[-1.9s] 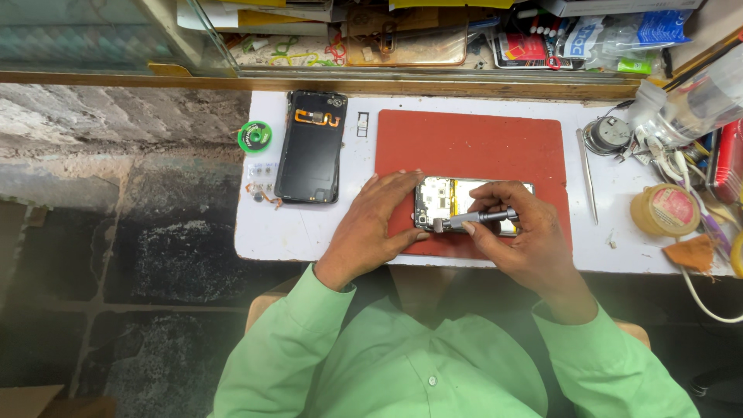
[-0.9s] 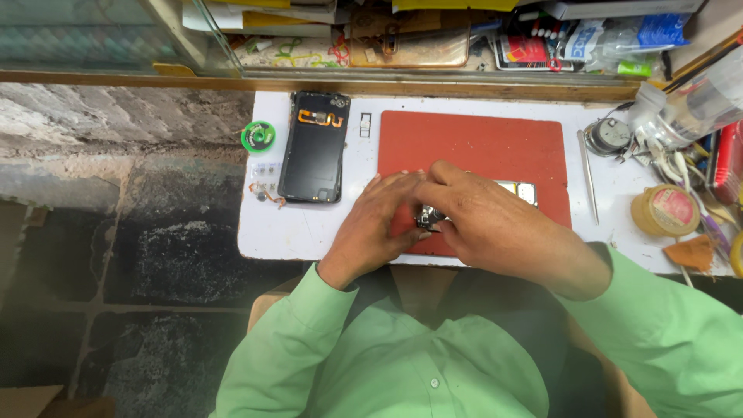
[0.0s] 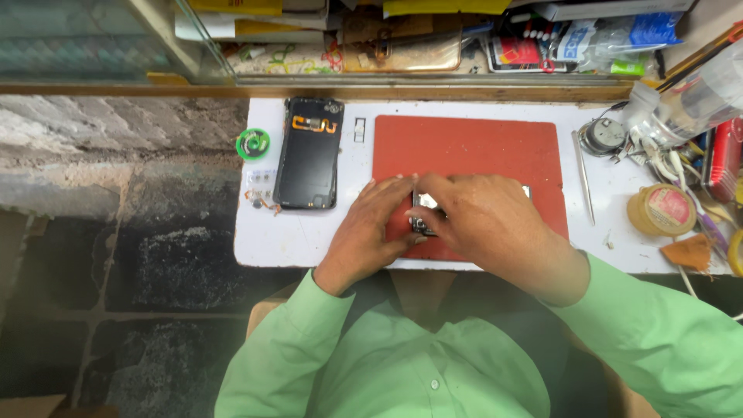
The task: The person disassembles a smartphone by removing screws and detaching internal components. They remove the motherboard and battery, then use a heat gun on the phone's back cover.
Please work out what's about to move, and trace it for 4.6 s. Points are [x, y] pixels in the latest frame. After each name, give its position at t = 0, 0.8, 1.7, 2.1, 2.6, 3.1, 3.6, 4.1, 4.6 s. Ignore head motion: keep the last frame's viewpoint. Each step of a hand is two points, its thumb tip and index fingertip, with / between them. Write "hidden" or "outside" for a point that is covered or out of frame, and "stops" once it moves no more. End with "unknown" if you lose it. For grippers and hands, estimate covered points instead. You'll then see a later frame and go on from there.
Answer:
grey and black precision screwdriver: hidden hidden [476, 232] [470, 231] [466, 223] [457, 220] hidden hidden hidden
left hand: [418, 239]/[413, 179] [421, 241]/[415, 182] [412, 221]/[417, 196] [409, 215]/[417, 193] [407, 216]/[417, 192] [405, 215]/[416, 190] [394, 220]/[413, 195] [397, 215]/[408, 205] [399, 215]/[410, 204]
right hand: [428, 218]/[434, 197] [423, 229]/[446, 211] [478, 243]/[482, 228] [473, 240]/[475, 226] [465, 232]/[467, 212] [455, 230]/[454, 207] [400, 215]/[417, 201] [411, 222]/[404, 206] [407, 218]/[405, 200]

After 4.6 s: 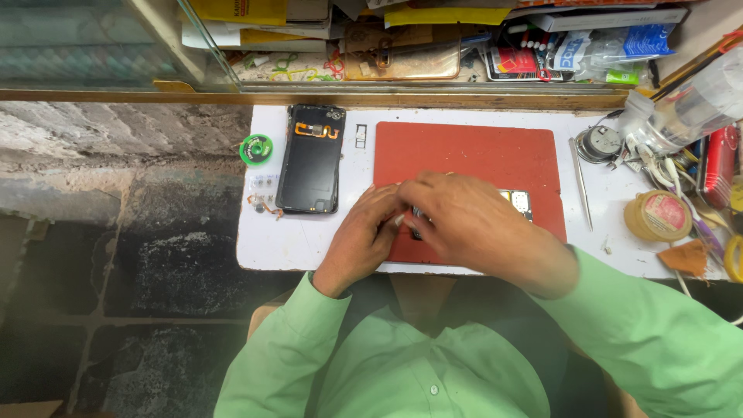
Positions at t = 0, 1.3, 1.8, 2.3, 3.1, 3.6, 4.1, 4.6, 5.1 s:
grey and black precision screwdriver: hidden hidden [471, 209] [466, 215] [466, 185] [452, 178] [423, 168] stops
left hand: [400, 217]/[410, 207] [399, 216]/[414, 191] [410, 218]/[416, 195] [410, 217]/[407, 215] [416, 231]/[415, 208] [415, 233]/[415, 208] [414, 233]/[412, 209] [412, 231]/[403, 209] [411, 230]/[400, 200]
right hand: [408, 221]/[406, 202] [420, 227]/[412, 200] [470, 225]/[471, 202] [461, 230]/[468, 209] [458, 194]/[467, 170] [443, 185]/[450, 162] [407, 181]/[411, 149] [408, 181]/[406, 150] [407, 184]/[403, 154]

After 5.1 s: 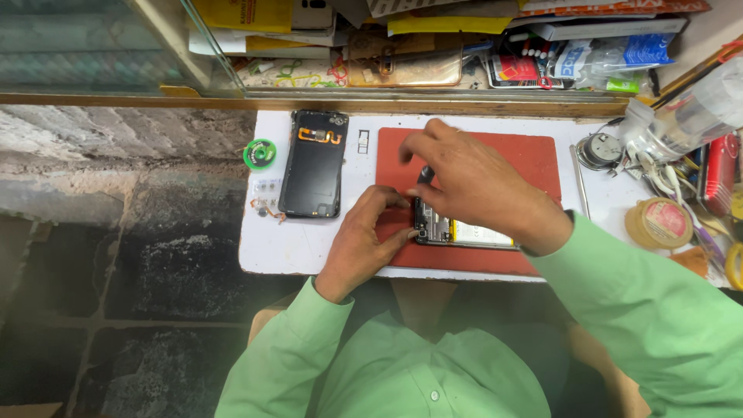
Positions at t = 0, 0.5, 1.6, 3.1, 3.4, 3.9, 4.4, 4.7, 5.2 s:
grey and black precision screwdriver: [426, 176] [441, 176] [460, 196] [558, 205] [575, 227] [578, 231] [588, 232] [595, 243] [595, 210]
left hand: [413, 235]/[402, 205] [412, 235]/[403, 205] [412, 233]/[404, 203] [424, 247]/[413, 201] [432, 254]/[420, 187] [436, 253]/[427, 188] stops
right hand: [410, 190]/[407, 160] [420, 187]/[424, 162] [458, 197]/[460, 188] [563, 210]/[566, 194] [576, 236]/[586, 219] [577, 241]/[591, 224] [596, 236]/[604, 227] [608, 244]/[612, 238] [591, 215]/[604, 211]

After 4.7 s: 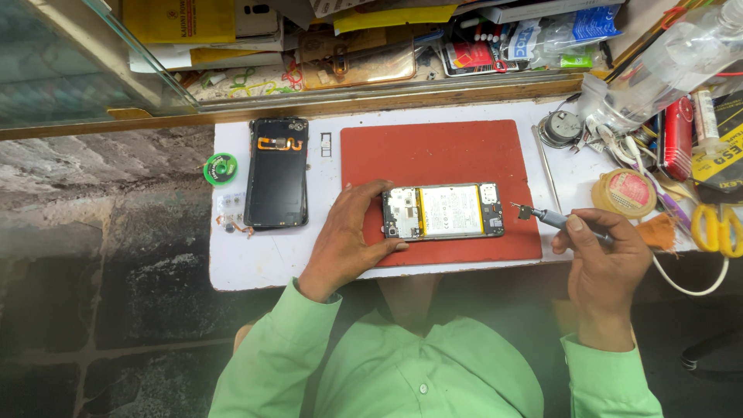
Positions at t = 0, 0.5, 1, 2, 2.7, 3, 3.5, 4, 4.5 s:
grey and black precision screwdriver: [561, 222] [557, 190] [542, 185] stops
right hand: [574, 222]/[577, 216] [555, 195]/[567, 190] [537, 194]/[549, 196] [440, 237]/[418, 207] [447, 219]/[419, 201] [444, 218]/[417, 200] [528, 192]/[554, 180] [537, 185]/[548, 185] [540, 196]/[548, 189]

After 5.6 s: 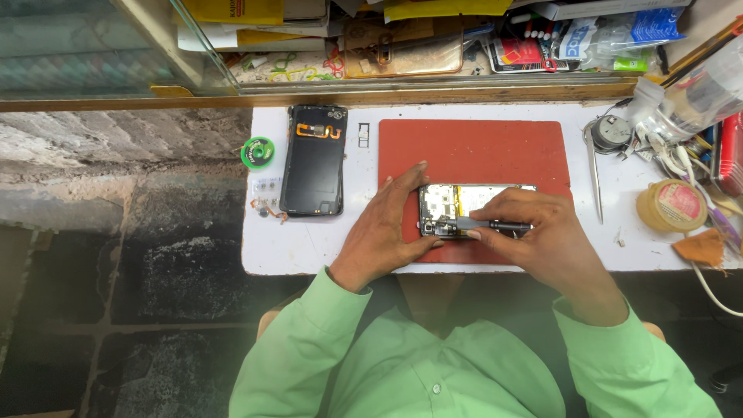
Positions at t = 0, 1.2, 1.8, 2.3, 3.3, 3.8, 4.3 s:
grey and black precision screwdriver: [481, 224] hidden hidden hidden hidden [490, 221] [465, 221]
right hand: [476, 235]/[472, 216] [416, 213]/[412, 199] [424, 197]/[422, 183] [419, 201]/[428, 186] [444, 227]/[434, 214] [487, 232]/[490, 210] [464, 220]/[467, 209]

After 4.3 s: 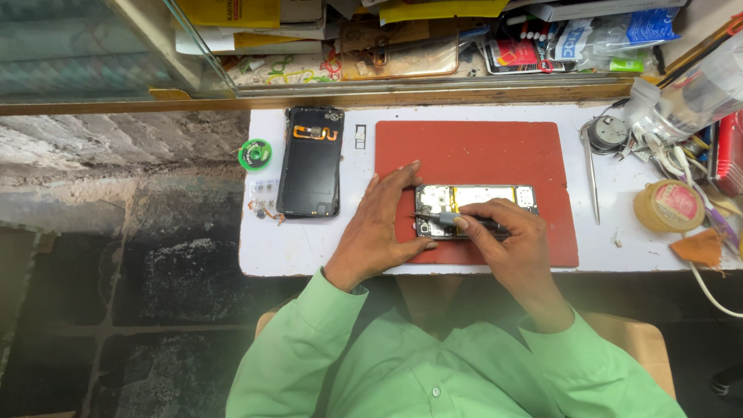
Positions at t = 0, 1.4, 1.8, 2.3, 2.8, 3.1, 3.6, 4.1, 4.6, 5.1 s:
right hand: [461, 221]/[463, 211] [470, 226]/[466, 209] [464, 225]/[456, 211] [410, 222]/[395, 189] [410, 214]/[403, 184] [424, 217]/[423, 195] [468, 228]/[470, 209] [459, 225]/[460, 208] [465, 229]/[457, 218] [466, 228]/[462, 213]

